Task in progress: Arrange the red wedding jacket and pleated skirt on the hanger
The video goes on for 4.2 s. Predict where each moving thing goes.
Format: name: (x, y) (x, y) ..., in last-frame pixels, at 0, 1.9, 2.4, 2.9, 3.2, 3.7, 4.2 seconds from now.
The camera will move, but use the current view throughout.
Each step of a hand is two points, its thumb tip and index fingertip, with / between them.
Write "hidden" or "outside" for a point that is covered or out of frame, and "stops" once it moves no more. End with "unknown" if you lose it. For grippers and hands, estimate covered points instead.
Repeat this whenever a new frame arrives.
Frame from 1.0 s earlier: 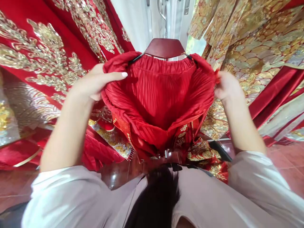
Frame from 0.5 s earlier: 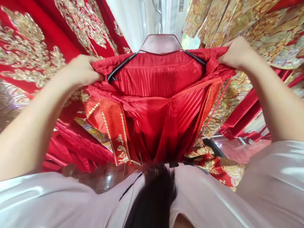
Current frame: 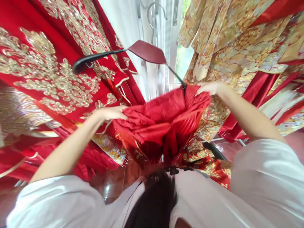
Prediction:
red pleated skirt: (161, 124) (153, 115) (154, 111) (155, 115) (160, 116) (165, 111) (166, 99)
maroon and black hanger: (147, 53) (155, 49) (160, 51) (157, 51) (156, 50) (157, 53) (155, 54)
left hand: (127, 119)/(133, 113) (96, 82)/(99, 76) (102, 79)/(99, 70) (118, 52)/(124, 47) (165, 63)/(166, 56) (196, 56)/(183, 65) (191, 58)/(184, 64)

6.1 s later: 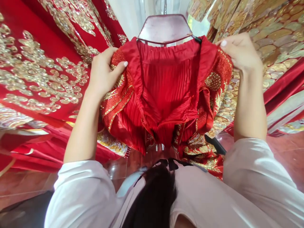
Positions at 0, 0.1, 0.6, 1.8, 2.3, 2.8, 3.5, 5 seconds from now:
left hand: (127, 62)/(128, 54) (126, 63)/(126, 54) (202, 33)/(195, 30) (198, 37)/(194, 29) (191, 44)/(201, 23) (133, 67)/(124, 55) (127, 29)/(114, 51) (130, 46)/(117, 64)
right hand: (219, 47)/(214, 57) (219, 45)/(218, 58) (222, 59)/(223, 48) unknown

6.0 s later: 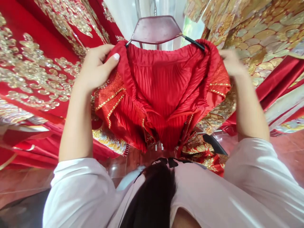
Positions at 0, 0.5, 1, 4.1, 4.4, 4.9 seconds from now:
red pleated skirt: (159, 98) (156, 102) (156, 104) (160, 93) (159, 92) (162, 94)
left hand: (121, 55)/(122, 58) (119, 53)/(116, 67) (120, 54)/(115, 66) unknown
right hand: (216, 50)/(213, 51) (204, 55)/(204, 61) (183, 27)/(200, 36) (156, 103)/(155, 111) (158, 100)/(154, 108) (159, 112)/(159, 114)

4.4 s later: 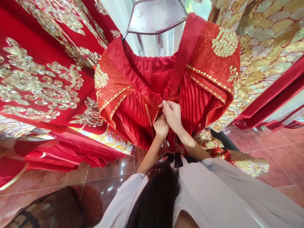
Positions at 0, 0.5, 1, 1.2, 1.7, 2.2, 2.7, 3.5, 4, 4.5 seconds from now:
red pleated skirt: (164, 89) (167, 91) (165, 91) (166, 91) (166, 89) (167, 90) (165, 88) (163, 92) (162, 96) (163, 99)
left hand: (165, 117)/(166, 118) (165, 118)/(165, 119) (155, 116)/(160, 118) (155, 119)/(161, 123) (162, 123)/(161, 123) (160, 110)/(157, 103) (152, 117)/(142, 110) (167, 113)/(168, 114) (123, 96)/(120, 98) (159, 89)/(161, 90)
right hand: (163, 99)/(159, 108) (165, 111)/(165, 113) (163, 112)/(167, 107) (164, 108)/(166, 110) (162, 119)/(160, 121) (162, 122)/(162, 128) (161, 122)/(162, 128) (167, 118)/(165, 119) (192, 86)/(191, 89) (169, 78)/(168, 82)

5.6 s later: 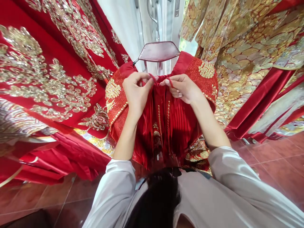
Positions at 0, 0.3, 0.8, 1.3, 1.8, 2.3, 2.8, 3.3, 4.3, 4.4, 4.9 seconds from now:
red pleated skirt: (161, 108) (161, 109) (161, 109) (161, 107) (162, 109) (162, 108) (160, 105) (160, 107) (159, 99) stops
red and gold embroidered jacket: (199, 157) (199, 157) (199, 157) (199, 157) (199, 157) (199, 157) (199, 157) (199, 157) (215, 164) (216, 163) (184, 152)
left hand: (153, 77)/(151, 80) (161, 88)/(160, 90) (158, 91)/(157, 92) (156, 84)/(153, 87) (155, 97)/(152, 99) (142, 67)/(139, 54) (110, 51)/(105, 69) (128, 49)/(115, 67) (197, 158)/(194, 145) (200, 160)/(196, 143) (172, 147)/(176, 142)
right hand: (162, 81)/(162, 88) (160, 86)/(154, 87) (163, 88)/(162, 91) (168, 82)/(169, 85) (170, 93)/(173, 89) (190, 68)/(190, 61) (204, 59)/(216, 71) (194, 57)/(205, 67) (200, 141)/(200, 142) (201, 142)/(202, 142) (198, 148)/(180, 138)

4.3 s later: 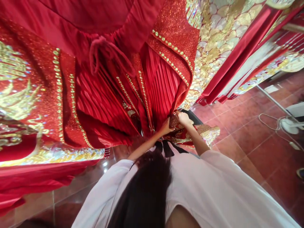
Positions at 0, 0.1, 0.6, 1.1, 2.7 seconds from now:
red and gold embroidered jacket: (190, 132) (190, 131) (162, 137) (129, 134) (44, 135)
left hand: (176, 130)/(172, 119) (178, 131)/(174, 117) (146, 138)/(150, 131) (105, 157)/(96, 149) outside
right hand: (177, 115)/(177, 115) (178, 116)/(179, 116) (176, 131)/(155, 124) (66, 122)/(96, 110) (38, 1)/(83, 43)

